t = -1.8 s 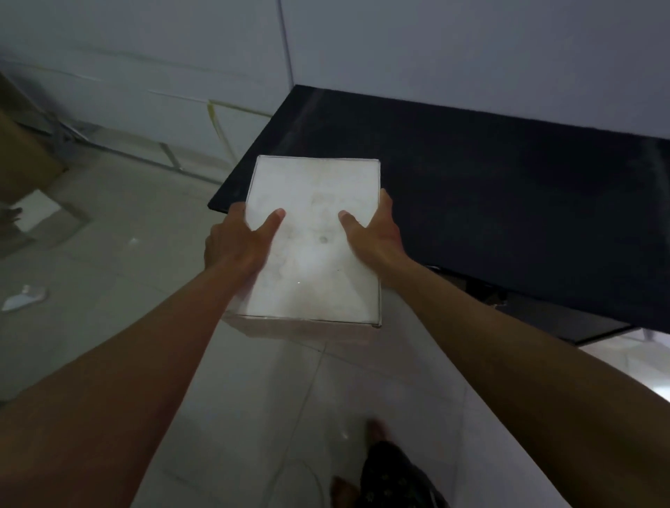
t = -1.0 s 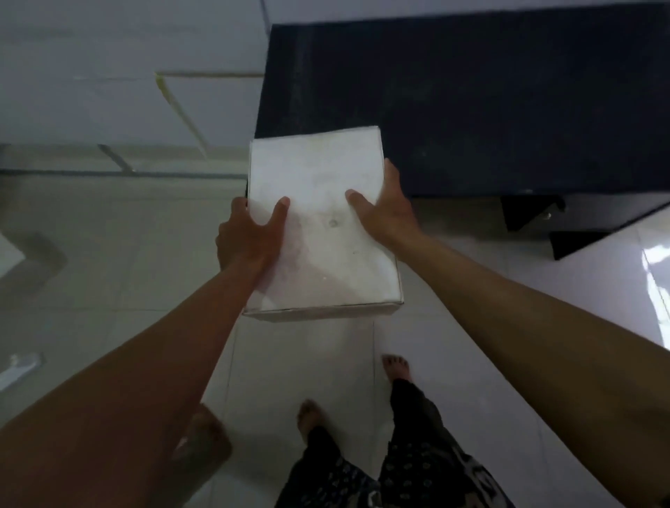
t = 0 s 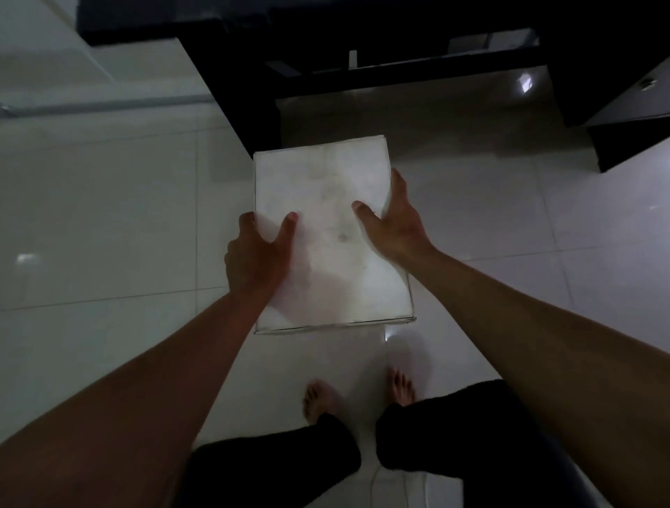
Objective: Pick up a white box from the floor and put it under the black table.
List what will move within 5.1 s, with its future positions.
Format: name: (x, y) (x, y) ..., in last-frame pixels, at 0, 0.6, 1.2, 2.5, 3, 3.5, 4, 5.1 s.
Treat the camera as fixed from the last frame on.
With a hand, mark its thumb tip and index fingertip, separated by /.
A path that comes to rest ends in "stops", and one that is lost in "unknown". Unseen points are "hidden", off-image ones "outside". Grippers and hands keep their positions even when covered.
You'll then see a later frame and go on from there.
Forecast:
white cardboard box: (328, 235) (326, 243) (326, 242) (317, 198) (313, 177) (311, 169) (310, 170) (345, 160)
left hand: (292, 212)/(259, 219) (304, 232)/(285, 234) (312, 242)/(287, 231) (311, 231)/(307, 203) (304, 206)/(299, 183) (301, 197)/(297, 175) (297, 198)/(297, 176) (328, 196)/(324, 176)
right hand: (356, 200)/(391, 168) (341, 225)/(363, 203) (339, 232)/(361, 209) (329, 230)/(329, 205) (322, 206)/(323, 180) (321, 195)/(320, 171) (321, 194)/(320, 170) (337, 200)/(340, 177)

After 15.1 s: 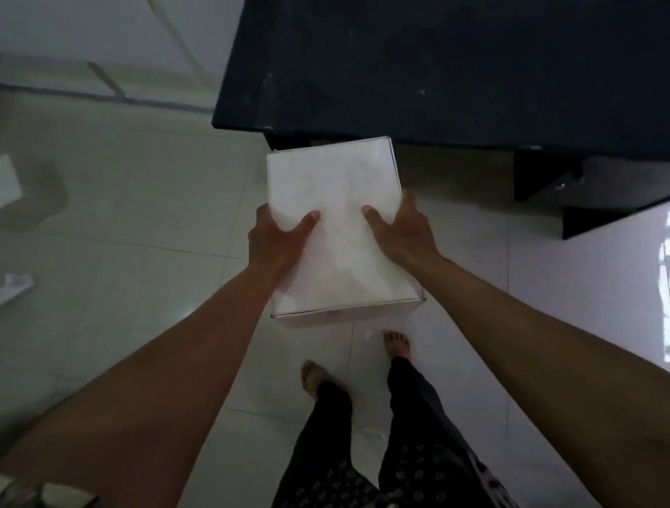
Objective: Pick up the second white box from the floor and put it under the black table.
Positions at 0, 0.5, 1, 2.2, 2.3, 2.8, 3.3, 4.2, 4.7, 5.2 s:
white cardboard box: (339, 228) (362, 256) (378, 251) (377, 252) (377, 252) (379, 241) (384, 218) (381, 187) (381, 187) (401, 190)
left hand: (315, 209)/(279, 210) (347, 238)/(321, 232) (370, 241)/(351, 233) (375, 258)/(373, 240) (372, 271)/(374, 253) (368, 271)/(373, 245) (374, 244)/(374, 222) (371, 210)/(373, 193) (370, 209)/(373, 193) (375, 213)/(377, 196)
right hand: (367, 204)/(394, 197) (385, 242)/(414, 236) (394, 246)/(413, 244) (381, 262)/(390, 248) (375, 274)/(383, 258) (378, 272)/(387, 250) (384, 244)/(392, 228) (383, 212)/(389, 196) stops

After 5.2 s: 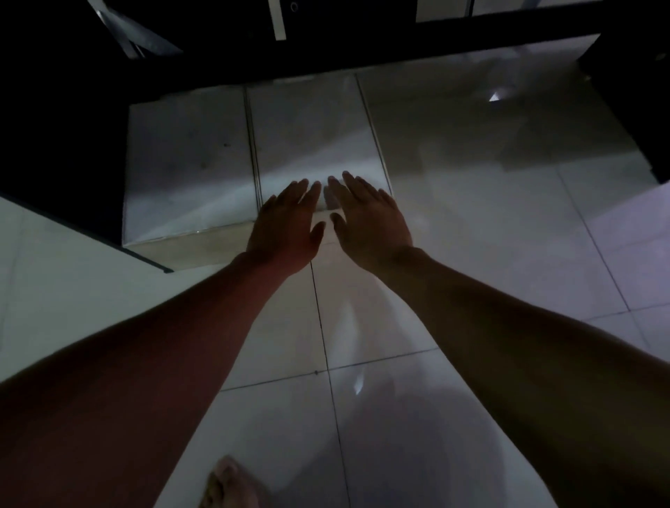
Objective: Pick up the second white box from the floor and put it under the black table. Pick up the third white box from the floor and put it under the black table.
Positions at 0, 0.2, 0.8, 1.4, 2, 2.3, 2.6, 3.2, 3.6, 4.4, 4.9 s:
left hand: (321, 219)/(313, 177) (325, 204)/(324, 172) unknown
right hand: (336, 214)/(335, 172) (352, 197)/(354, 154) unknown

